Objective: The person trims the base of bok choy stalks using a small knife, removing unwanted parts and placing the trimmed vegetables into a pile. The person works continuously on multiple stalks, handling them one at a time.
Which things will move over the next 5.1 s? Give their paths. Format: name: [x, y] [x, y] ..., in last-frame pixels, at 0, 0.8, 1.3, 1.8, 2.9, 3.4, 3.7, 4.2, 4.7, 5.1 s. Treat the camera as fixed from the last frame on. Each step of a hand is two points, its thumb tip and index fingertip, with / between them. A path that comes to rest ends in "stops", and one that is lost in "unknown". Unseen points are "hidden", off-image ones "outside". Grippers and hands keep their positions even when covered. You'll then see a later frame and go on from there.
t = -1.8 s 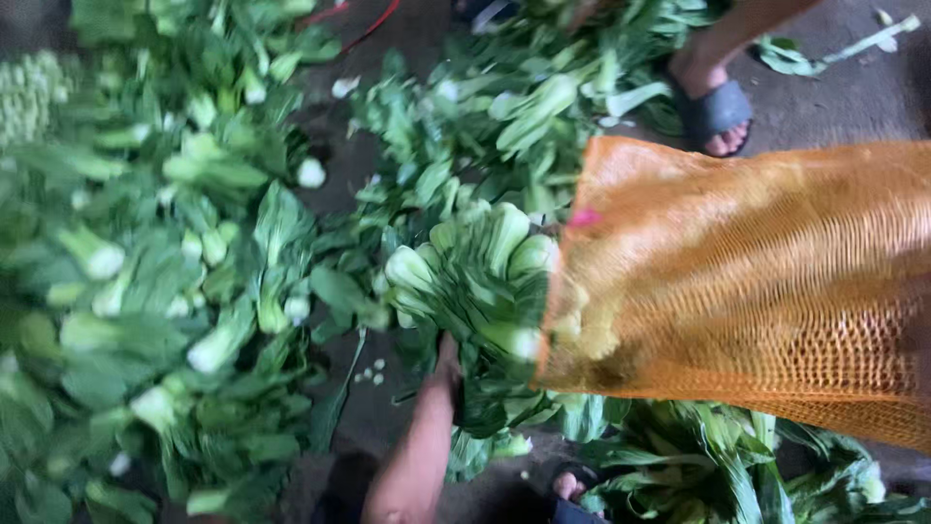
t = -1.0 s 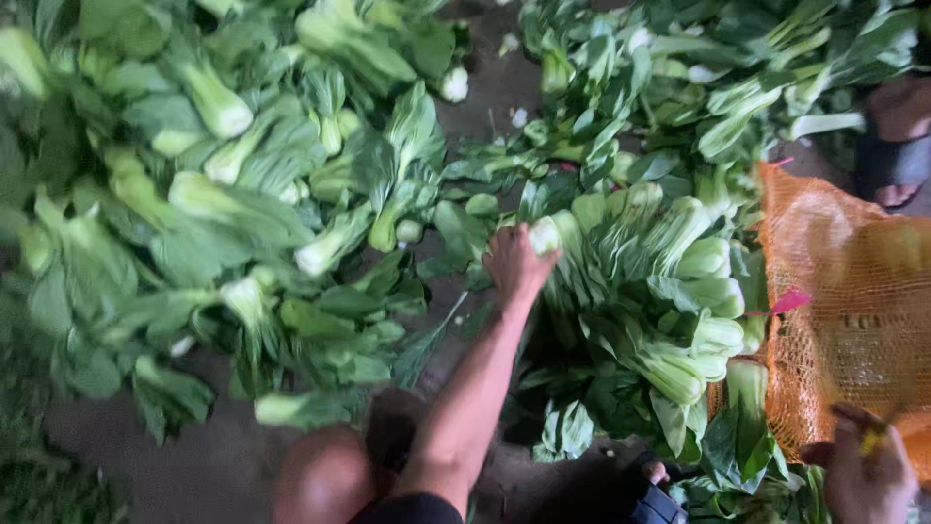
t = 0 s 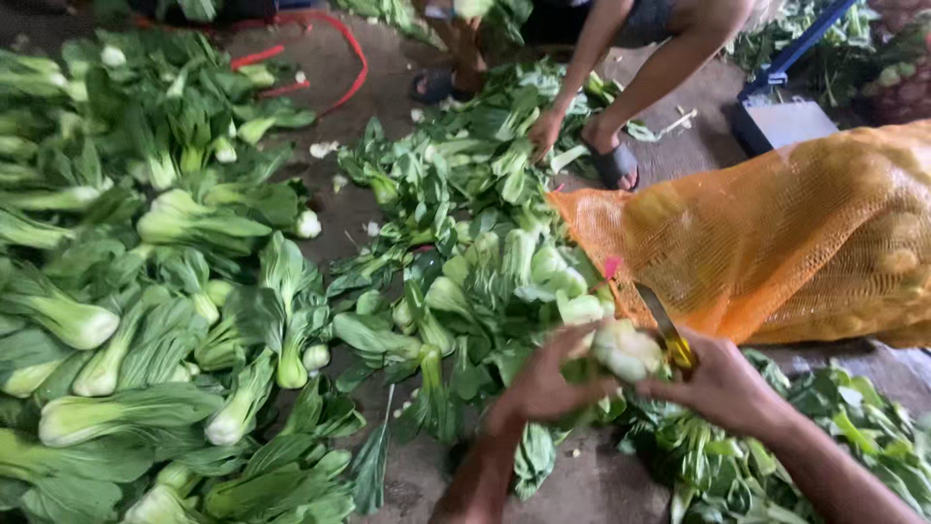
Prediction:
small knife with yellow handle: [665, 327] [669, 469] [743, 494] [684, 501] outside outside outside outside outside outside
bok choy head: [623, 354] [634, 442] [663, 513] outside [564, 521] [414, 358] [308, 244] hidden hidden hidden
left hand: [615, 401]/[608, 324] [644, 459]/[632, 434] outside/[669, 495] outside [587, 512]/[583, 498] [463, 402]/[486, 396] [362, 296]/[359, 272] outside outside outside
right hand: [632, 387]/[637, 329] [713, 501]/[695, 445] [748, 515]/[752, 502] outside/[660, 516] outside [670, 504]/[688, 488] unknown

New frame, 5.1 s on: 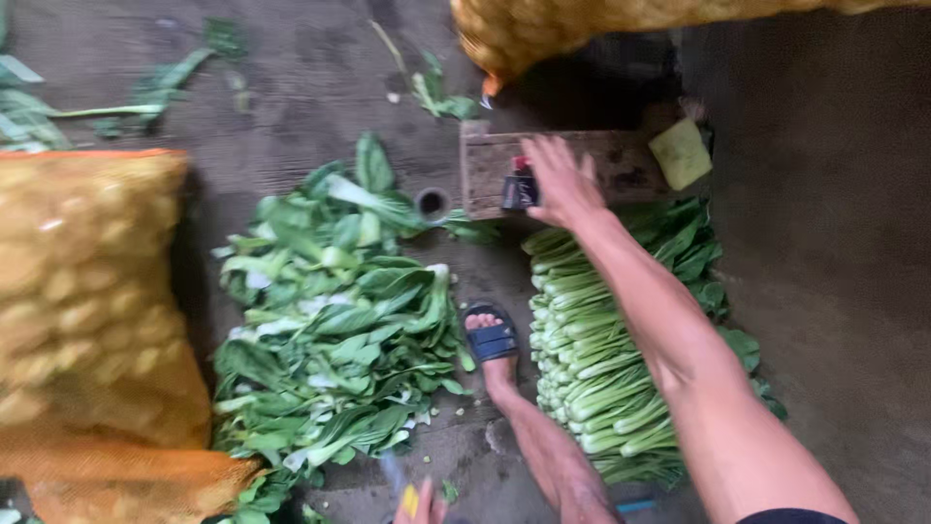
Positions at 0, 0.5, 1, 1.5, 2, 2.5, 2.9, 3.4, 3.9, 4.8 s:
small knife with yellow handle: [403, 488] [491, 235] [515, 208] outside outside [434, 522] outside outside outside outside
low wooden stool: [567, 172] [567, 172] [546, 166] [364, 389] outside [440, 516] outside outside stops
dark cigarette pack: [521, 191] [620, 216] [672, 240] [510, 306] [372, 508] [441, 520] outside [450, 435] [480, 420] outside
left hand: [430, 453]/[431, 461] [513, 214]/[520, 221] [541, 192]/[541, 193] [340, 480]/[341, 469] outside [425, 515]/[437, 503] outside outside outside outside
right hand: [529, 217]/[529, 142] [616, 238]/[638, 207] [657, 245]/[672, 231] [503, 340]/[514, 286] [394, 509]/[388, 476] [434, 487]/[445, 462] [364, 523]/[341, 510] [450, 424]/[468, 401] [479, 406]/[511, 389] outside

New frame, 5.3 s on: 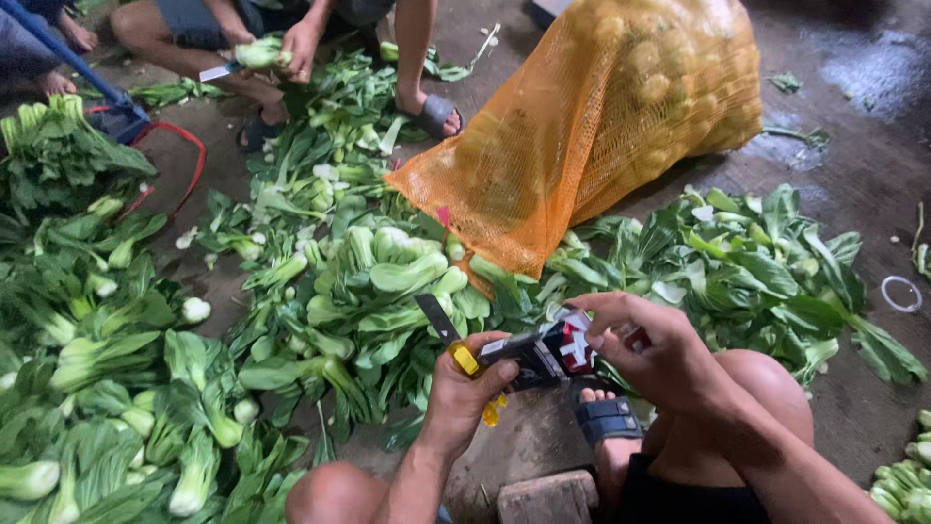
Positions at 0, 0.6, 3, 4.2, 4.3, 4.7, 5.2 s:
small knife with yellow handle: [451, 339] [488, 277] hidden [484, 273] [487, 301] [527, 352] [548, 299]
dark cigarette pack: [538, 355] [578, 277] hidden hidden hidden hidden hidden
bok choy head: hidden hidden hidden [445, 293] [457, 298] [519, 339] [526, 340]
left hand: [514, 368]/[512, 343] [554, 297]/[553, 285] [444, 254]/[431, 229] [468, 300]/[438, 285] [487, 313]/[446, 291] [530, 369]/[504, 336] [552, 371]/[524, 325]
right hand: [593, 343]/[590, 318] [623, 278]/[633, 235] outside [506, 295]/[497, 269] [526, 323]/[509, 288] [561, 369]/[566, 341] [552, 346]/[538, 316]

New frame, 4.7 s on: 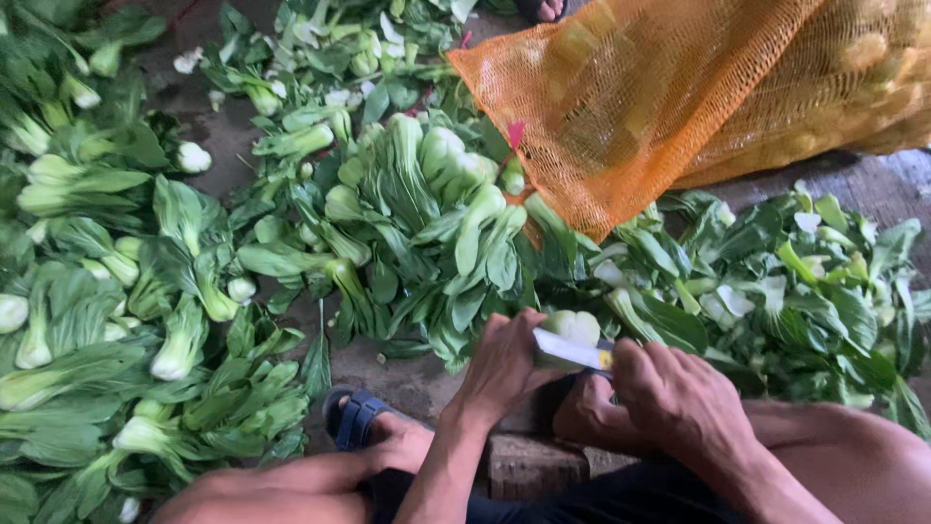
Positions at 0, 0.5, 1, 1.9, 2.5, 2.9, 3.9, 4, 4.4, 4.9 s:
small knife with yellow handle: [576, 351] [627, 304] [515, 167] [459, 215] [564, 216] [527, 199] [575, 247] [576, 189] [569, 205] [604, 311]
bok choy head: [570, 333] [581, 340] [480, 312] hidden hidden hidden hidden hidden hidden hidden
bok choy head: hidden hidden hidden [446, 303] [459, 323] outside [138, 472] [138, 472] [138, 472] hidden
bok choy head: hidden hidden hidden hidden [477, 248] [494, 249] [467, 317] [476, 344] [68, 360] [80, 330]
bok choy head: hidden hidden hidden hidden [538, 212] [538, 212] [538, 212] [538, 212] [548, 207] [504, 275]
left hand: [574, 373]/[553, 323] [600, 384]/[583, 320] [512, 319]/[489, 300] [424, 304]/[420, 271] [464, 313]/[447, 286] [239, 365]/[254, 339] [487, 319]/[465, 297] [453, 308]/[447, 298] [199, 375]/[227, 353] [525, 298]/[486, 272]
right hand: [610, 385]/[629, 357] [614, 363]/[604, 316] [507, 199]/[513, 188] [463, 258]/[473, 245] [552, 260]/[548, 249] [508, 227]/[528, 220] [566, 259]/[573, 256] [565, 220]/[590, 224] [559, 227]/[575, 216] [554, 343]/[557, 306]

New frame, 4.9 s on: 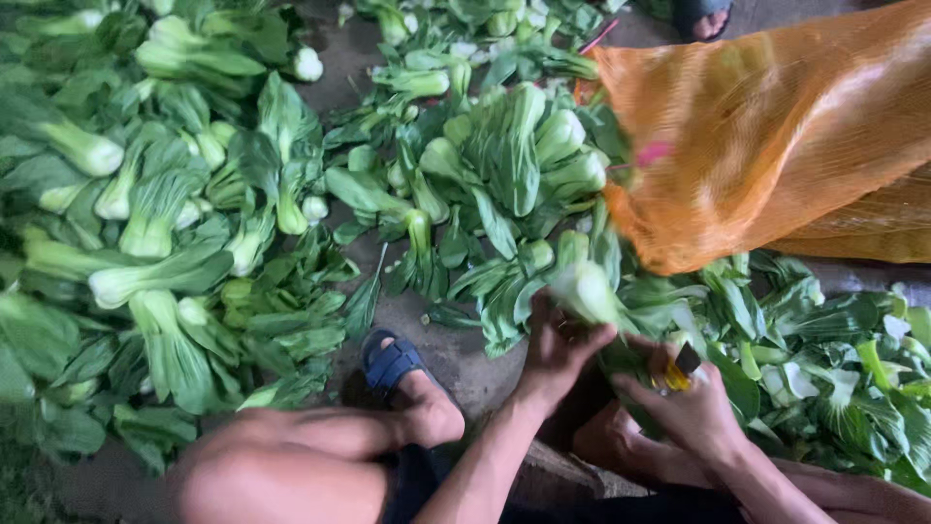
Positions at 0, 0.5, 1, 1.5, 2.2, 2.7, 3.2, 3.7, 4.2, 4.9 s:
small knife with yellow handle: [681, 367] [623, 378] [730, 336] [753, 367] [626, 241] [726, 310] [709, 370] [683, 374] [800, 351] [673, 334]
bok choy head: [594, 298] [615, 354] [632, 393] [597, 383] [308, 274] [250, 268] stops
bok choy head: hidden hidden [582, 279] [582, 279] [582, 279] [611, 359] [620, 356] [644, 387] [566, 326] [607, 387]
left hand: [610, 329]/[568, 287] [622, 381]/[591, 329] [643, 432]/[630, 366] [629, 450]/[602, 334] [308, 289]/[332, 262] [589, 374]/[606, 316] [624, 388]/[604, 324] [642, 433]/[624, 365] [577, 355]/[553, 319] [623, 399]/[601, 353]
right hand: [616, 381]/[629, 344] [677, 417]/[677, 368] [749, 387]/[762, 368] [693, 404]/[723, 351] [610, 279]/[614, 277] [684, 356]/[674, 333] [672, 412]/[696, 365] [669, 433]/[671, 380] [765, 362]/[791, 346] [690, 378]/[709, 368]

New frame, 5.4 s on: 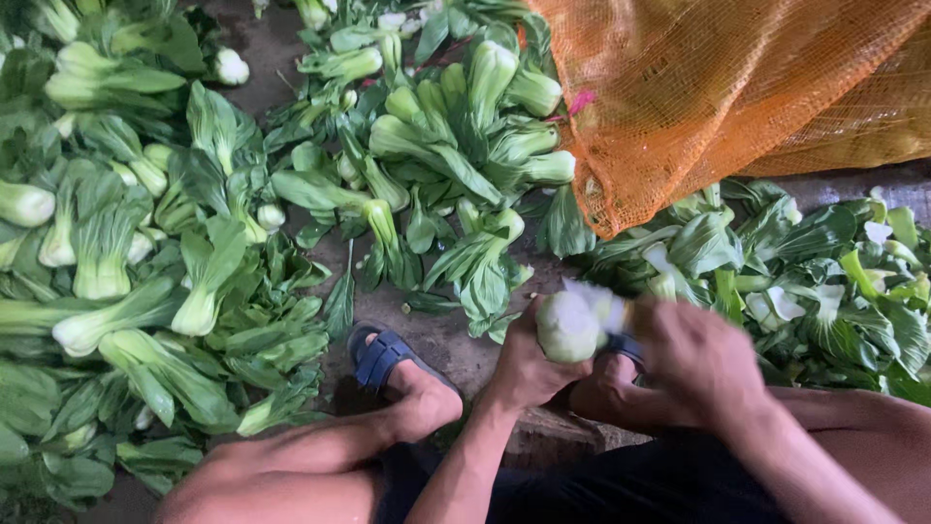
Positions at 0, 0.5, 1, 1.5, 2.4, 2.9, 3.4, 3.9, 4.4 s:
small knife with yellow handle: [604, 304] [526, 205] [520, 229] [612, 303] [678, 312] [720, 287] [618, 297] [649, 259] [555, 151]
bok choy head: [569, 326] [72, 272] [156, 290] stops
bok choy head: [487, 245] [493, 246] [496, 274] [565, 344] [579, 359] [605, 363] [584, 319] [556, 313] hidden
left hand: [599, 364]/[576, 317] [213, 355]/[231, 296] [512, 303]/[472, 248] [578, 373]/[561, 304] [606, 394]/[610, 341] [604, 363]/[619, 339] [622, 353]/[595, 313] [576, 343]/[562, 308] [286, 289]/[302, 266]
right hand: [644, 331]/[646, 305] [513, 228]/[537, 225] [494, 280]/[509, 256] [618, 330]/[603, 288] [651, 341]/[642, 308] [665, 335]/[715, 281] [620, 353]/[628, 281] [667, 282]/[684, 267] [557, 182]/[563, 144]

